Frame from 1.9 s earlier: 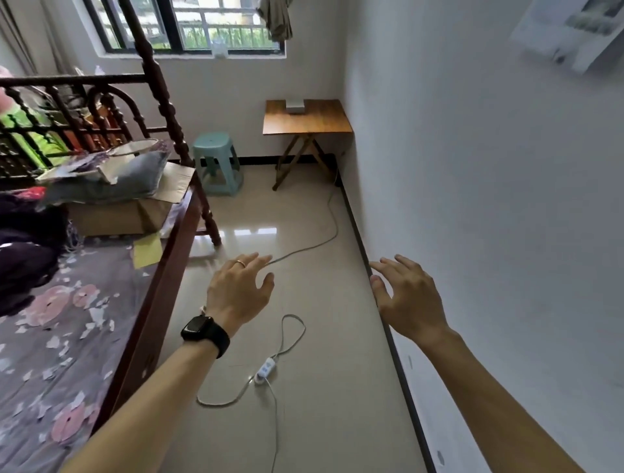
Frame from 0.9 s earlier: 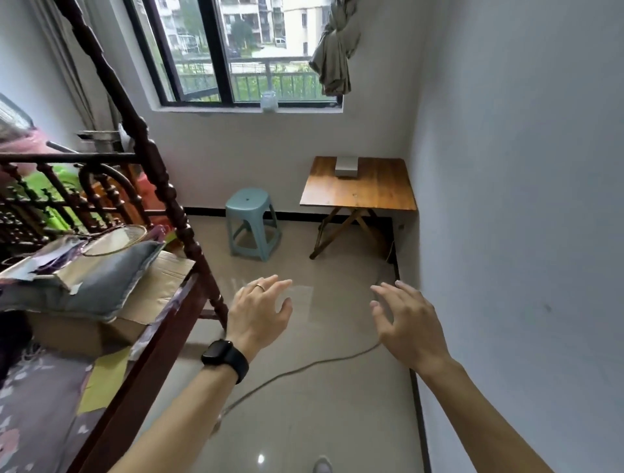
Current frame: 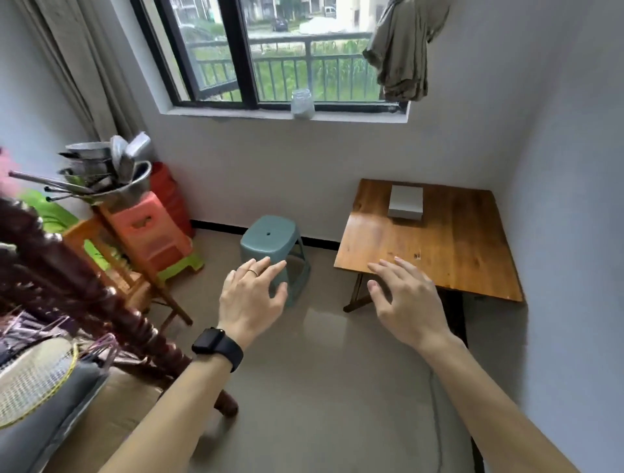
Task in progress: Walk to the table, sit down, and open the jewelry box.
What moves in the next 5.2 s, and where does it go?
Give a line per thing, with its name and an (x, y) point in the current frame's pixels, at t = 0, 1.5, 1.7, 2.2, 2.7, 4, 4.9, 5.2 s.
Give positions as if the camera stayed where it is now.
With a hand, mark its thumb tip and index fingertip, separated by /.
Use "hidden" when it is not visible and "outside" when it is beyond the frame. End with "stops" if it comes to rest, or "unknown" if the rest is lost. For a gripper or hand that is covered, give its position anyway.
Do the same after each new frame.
gray jewelry box: (406, 202) (406, 202) (406, 202) (406, 202) (403, 201) (372, 209) stops
left hand: (283, 284)/(281, 260) (337, 161)/(345, 161) (349, 158)/(355, 160) (385, 170)/(392, 174) (402, 191)/(410, 189) (360, 196)/(373, 195) stops
right hand: (373, 283)/(373, 265) (366, 167)/(369, 170) (374, 165)/(377, 167) (388, 183)/(393, 187) (391, 198)/(403, 202) (353, 210)/(366, 210) (352, 199)/(366, 208) (353, 205)/(364, 209)

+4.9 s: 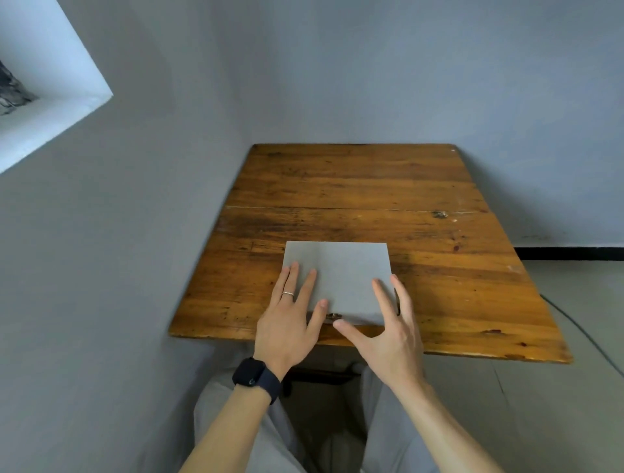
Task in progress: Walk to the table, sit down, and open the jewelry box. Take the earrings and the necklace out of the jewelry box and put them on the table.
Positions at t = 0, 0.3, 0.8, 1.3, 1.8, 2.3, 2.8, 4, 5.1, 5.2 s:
gray jewelry box: (337, 281) (337, 281) (339, 285) (335, 265) (335, 245) (345, 220) stops
turquoise feather earring: hidden hidden hidden (315, 201) (315, 201) (315, 201) (315, 201) (266, 157) (251, 348) (265, 360)
turquoise feather earring: hidden hidden hidden (318, 205) (318, 205) (318, 205) (318, 205) (273, 159) (280, 342) (283, 354)
left hand: (325, 298)/(311, 266) (323, 313)/(310, 271) (311, 295)/(294, 261) (288, 210)/(279, 191) (286, 174)/(284, 163) (306, 154)/(301, 140) (315, 220)/(291, 198) (316, 250)/(294, 228) (325, 281)/(325, 282) (324, 287)/(324, 287)
right hand: (340, 323)/(375, 279) (355, 319)/(392, 278) (359, 323)/(401, 280) (369, 310)/(393, 280) (362, 297)/(390, 262) (366, 270)/(396, 243) (370, 259)/(388, 229) (318, 147)/(320, 151) (331, 271)/(326, 269) (330, 278)/(325, 275)

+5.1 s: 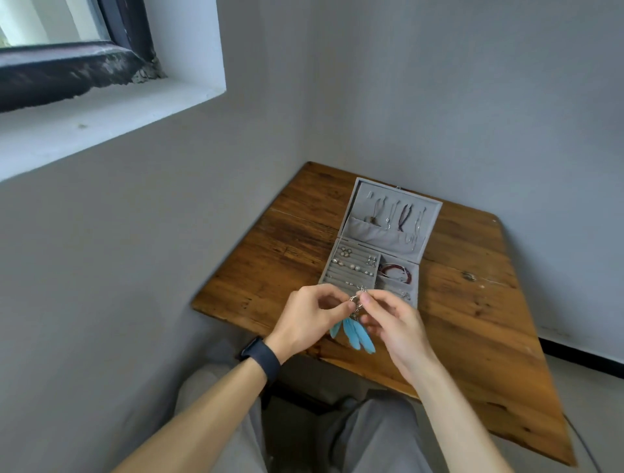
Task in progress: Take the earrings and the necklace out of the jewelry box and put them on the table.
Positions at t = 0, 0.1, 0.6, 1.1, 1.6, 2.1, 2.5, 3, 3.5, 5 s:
turquoise feather earring: (343, 323) (347, 337) (326, 331) (330, 342) (323, 364) (346, 362) (327, 344) (286, 346) (233, 349) (243, 260)
turquoise feather earring: (361, 328) (355, 337) (335, 319) (333, 325) (332, 345) (346, 349) (331, 337) (309, 343) (285, 337) (276, 301)
left hand: (354, 303)/(352, 304) (350, 308)/(350, 308) (327, 309)/(324, 311) (322, 311)/(318, 316) (338, 314)/(337, 296) (341, 321)/(340, 321) (329, 310)/(333, 308) (316, 305)/(322, 300) (286, 294)/(283, 291) (282, 264)/(281, 261)
right hand: (362, 295)/(356, 292) (359, 302)/(354, 298) (351, 306)/(346, 302) (338, 309)/(335, 306) (343, 313)/(339, 306) (352, 309)/(349, 303) (342, 310)/(336, 311) (319, 306)/(316, 304) (304, 302)/(300, 300) (287, 274)/(287, 272)

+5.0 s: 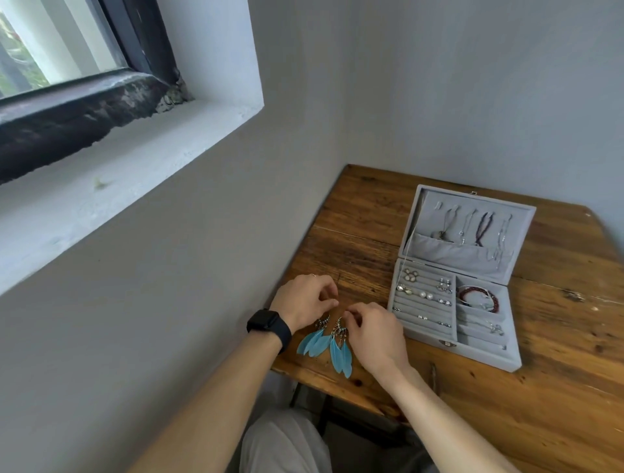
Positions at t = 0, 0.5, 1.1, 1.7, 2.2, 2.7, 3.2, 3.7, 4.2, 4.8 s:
dark necklace with white disc pendant: (446, 223) (446, 223) (446, 223) (446, 223) (446, 223) (453, 216) (470, 213) (536, 191) (544, 309) (470, 379)
left hand: (339, 297)/(337, 292) (319, 322)/(323, 310) (312, 332)/(324, 309) (316, 326)/(325, 305) (393, 259)/(402, 232) (423, 223)/(413, 182) (419, 223)/(412, 185) (522, 167)/(522, 146) (572, 202)/(569, 215) (412, 266)/(415, 270)
right hand: (347, 309)/(345, 305) (344, 343)/(344, 322) (344, 352)/(342, 326) (347, 350)/(344, 320) (452, 275)/(447, 256) (443, 214)/(451, 219) (489, 175)/(485, 182) (558, 109)/(559, 116) (511, 310)/(510, 324) (532, 459)/(512, 454)

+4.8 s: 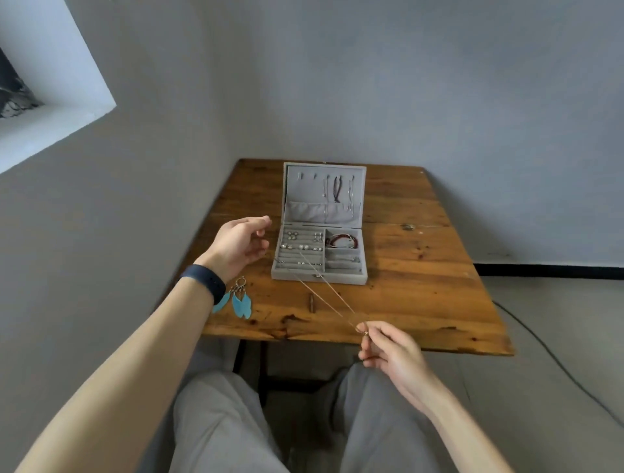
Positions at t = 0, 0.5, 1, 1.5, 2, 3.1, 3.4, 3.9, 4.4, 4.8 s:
dark necklace with white disc pendant: (322, 289) (361, 292) (411, 302) (431, 278) (426, 277) (420, 250) (420, 250) hidden hidden hidden
left hand: (270, 219)/(275, 223) (320, 231)/(319, 240) (371, 228)/(365, 230) (418, 220)/(412, 218) (417, 227)/(410, 219) (363, 273)/(366, 255) (324, 256)/(327, 237) (300, 195)/(283, 171) (298, 189)/(280, 159) (297, 189)/(280, 157)
right hand: (369, 331)/(355, 330) (421, 368)/(409, 351) (453, 378)/(448, 376) (450, 345)/(448, 344) (444, 337)/(446, 335) (410, 300)/(407, 285) (367, 259)/(363, 244) (336, 189)/(333, 181) (337, 187)/(332, 185) (332, 160)/(331, 162)

